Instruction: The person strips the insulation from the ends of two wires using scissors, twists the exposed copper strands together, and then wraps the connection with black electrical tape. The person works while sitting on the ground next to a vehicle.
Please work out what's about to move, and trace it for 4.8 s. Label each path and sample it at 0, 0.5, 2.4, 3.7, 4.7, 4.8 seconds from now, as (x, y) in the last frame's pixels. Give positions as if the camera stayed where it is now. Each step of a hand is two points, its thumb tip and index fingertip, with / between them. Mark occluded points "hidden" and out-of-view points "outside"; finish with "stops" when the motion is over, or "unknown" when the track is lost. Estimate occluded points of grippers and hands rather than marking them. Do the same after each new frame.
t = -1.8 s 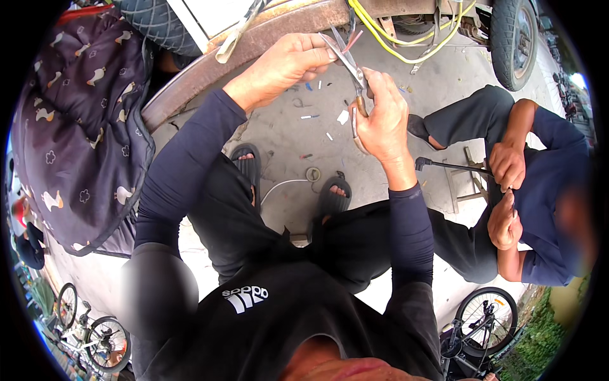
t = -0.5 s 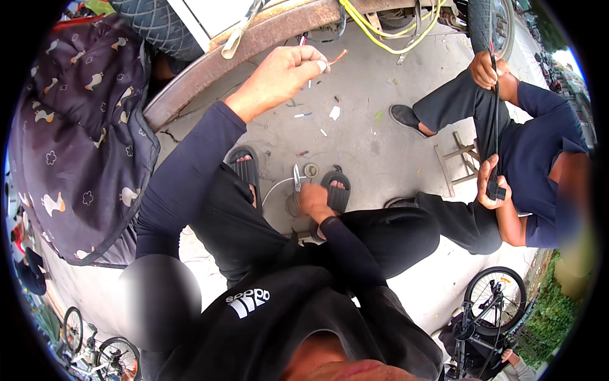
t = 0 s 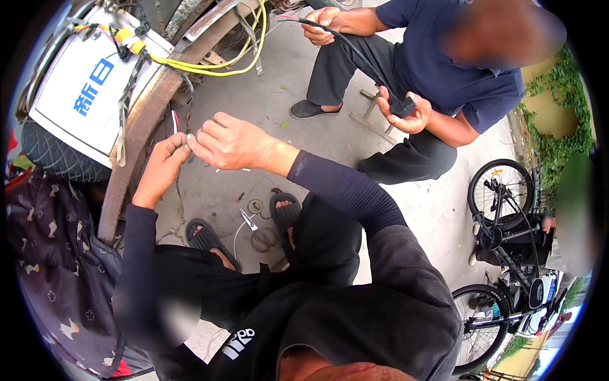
white and red wire: (176, 128) (172, 132) (173, 142) (179, 146) (163, 141) (164, 139)
left hand: (189, 147)/(189, 153) (192, 158)/(194, 153) (201, 158)/(205, 149) (202, 166)/(205, 158) (184, 168)/(186, 158) (185, 167)/(187, 158)
right hand: (208, 150)/(199, 136) (216, 154)/(217, 151) (215, 148)/(219, 156) (218, 159)/(224, 158) (196, 156)/(203, 163) (196, 158)/(205, 160)

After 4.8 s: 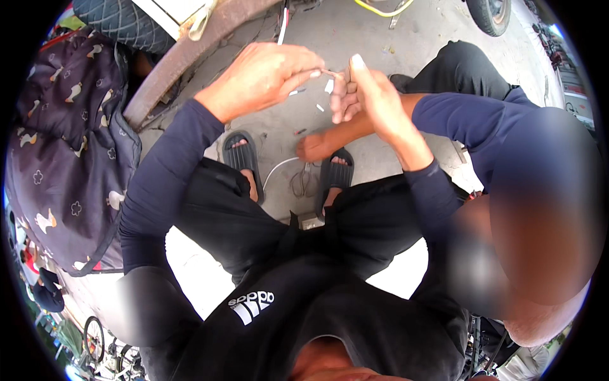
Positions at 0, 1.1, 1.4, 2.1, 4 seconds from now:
white and red wire: (282, 35) (288, 46) (292, 46) (275, 47) (292, 75)
left hand: (308, 83)/(315, 73) (392, 89)/(400, 79) (385, 90)/(395, 81) (264, 151)/(255, 142) unknown
right hand: (335, 81)/(337, 89) (408, 98)/(418, 99) (419, 107)/(426, 86) (327, 121)/(339, 157) unknown

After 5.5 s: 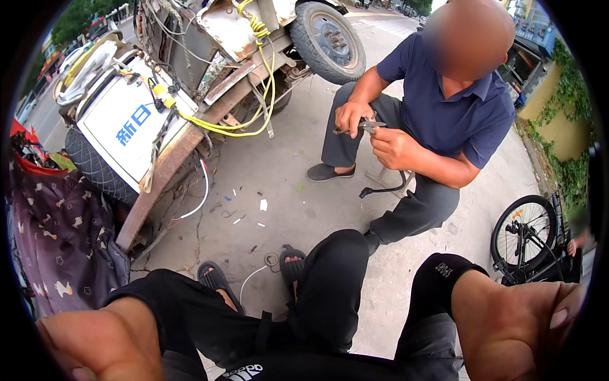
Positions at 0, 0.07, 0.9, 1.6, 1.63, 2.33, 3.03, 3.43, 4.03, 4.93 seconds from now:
metal scissors: (364, 126) (364, 126) (364, 126) (364, 126) (364, 126) (336, 134) (110, 303) (132, 302) (142, 300) (189, 179)
black cable with plug: (400, 187) (400, 187) (400, 187) (364, 246) (351, 257) (174, 256) (209, 278) (220, 275) (214, 252) (256, 223)
left hand: (165, 366)/outside (174, 367)/outside (292, 202)/(292, 192) (371, 190)/(368, 193) (368, 194)/(368, 197) (176, 191)/(199, 189) (134, 249)/(147, 238) (157, 240)/(160, 234) (176, 260)/(176, 242) (208, 205)/(205, 196)

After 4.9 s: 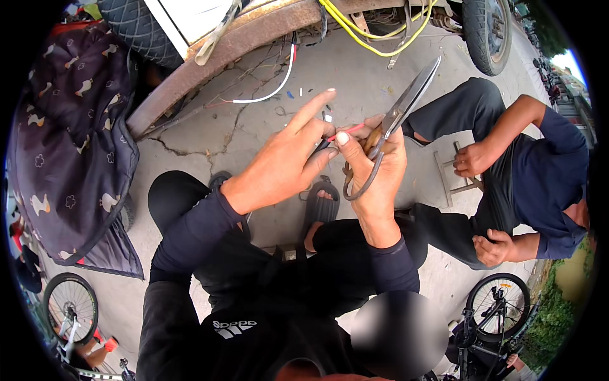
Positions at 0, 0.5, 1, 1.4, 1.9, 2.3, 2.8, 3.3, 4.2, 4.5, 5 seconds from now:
metal scissors: (384, 130) (383, 140) (284, 173) (275, 178) (291, 157) (298, 179) (302, 278) (344, 311) (346, 297) (344, 281) (308, 233)
black cable with plug: (322, 149) (295, 159) (254, 153) (255, 155) (259, 147) (253, 200) (280, 222) (259, 283) (251, 286) (265, 280) (266, 240)
left hand: (332, 151)/(332, 132) (315, 146)/(314, 143) (269, 149)/(266, 137) (270, 153)/(263, 141) (272, 142)/(275, 131) (275, 171)/(286, 178) (286, 207)/(283, 195) (299, 219)/(305, 215) (297, 212)/(306, 204) (309, 213)/(314, 219) (295, 175)/(304, 185)
right hand: (341, 136)/(364, 123) (347, 145)/(358, 120) (294, 176)/(304, 141) (291, 176)/(298, 145) (300, 176)/(305, 147) (307, 182)/(312, 152) (304, 226)/(312, 202) (329, 211)/(343, 187) (331, 215)/(345, 191) (338, 207)/(345, 185) (301, 218)/(310, 181)

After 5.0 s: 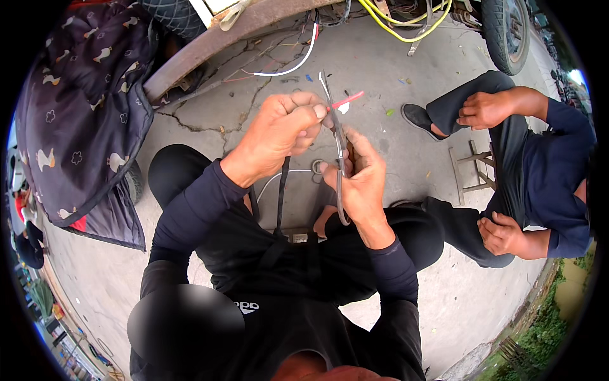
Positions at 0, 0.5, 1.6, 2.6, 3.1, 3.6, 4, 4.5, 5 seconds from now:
metal scissors: (340, 148) (347, 151) (346, 161) (300, 187) (296, 184) (301, 195) stops
black cable with plug: (284, 181) (287, 159) (294, 113) (275, 155) (292, 200) (392, 196) (500, 171) (508, 149) (505, 159)
left hand: (322, 111)/(330, 124) (335, 104)/(340, 114) (321, 108)/(327, 114) (309, 127)/(322, 133) (312, 153)/(328, 159) (433, 135)/(438, 143) (526, 137)/(523, 137) (523, 123)/(523, 126) (522, 131)/(522, 136)
right hand: (322, 169)/(333, 131) (331, 163)/(339, 124) (336, 158)/(339, 127) (293, 189)/(303, 187) (298, 198)/(303, 194) (389, 139)/(376, 134) (540, 147)/(530, 127) (531, 126)/(528, 120) (528, 134)/(524, 125)

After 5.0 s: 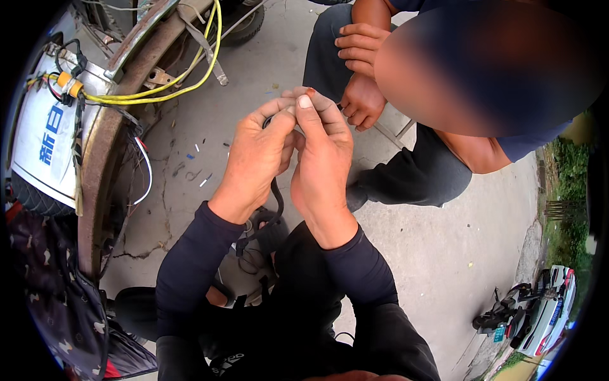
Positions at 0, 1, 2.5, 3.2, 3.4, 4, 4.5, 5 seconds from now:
black cable with plug: (277, 193) outside outside (174, 346) (173, 354) (162, 352) (155, 359) (102, 341)
left hand: (289, 110)/(305, 111) outside outside (183, 351)/(189, 347) (185, 362)/(190, 360) (167, 354)/(167, 351) (161, 365)/(163, 361) (100, 337)/(103, 331)

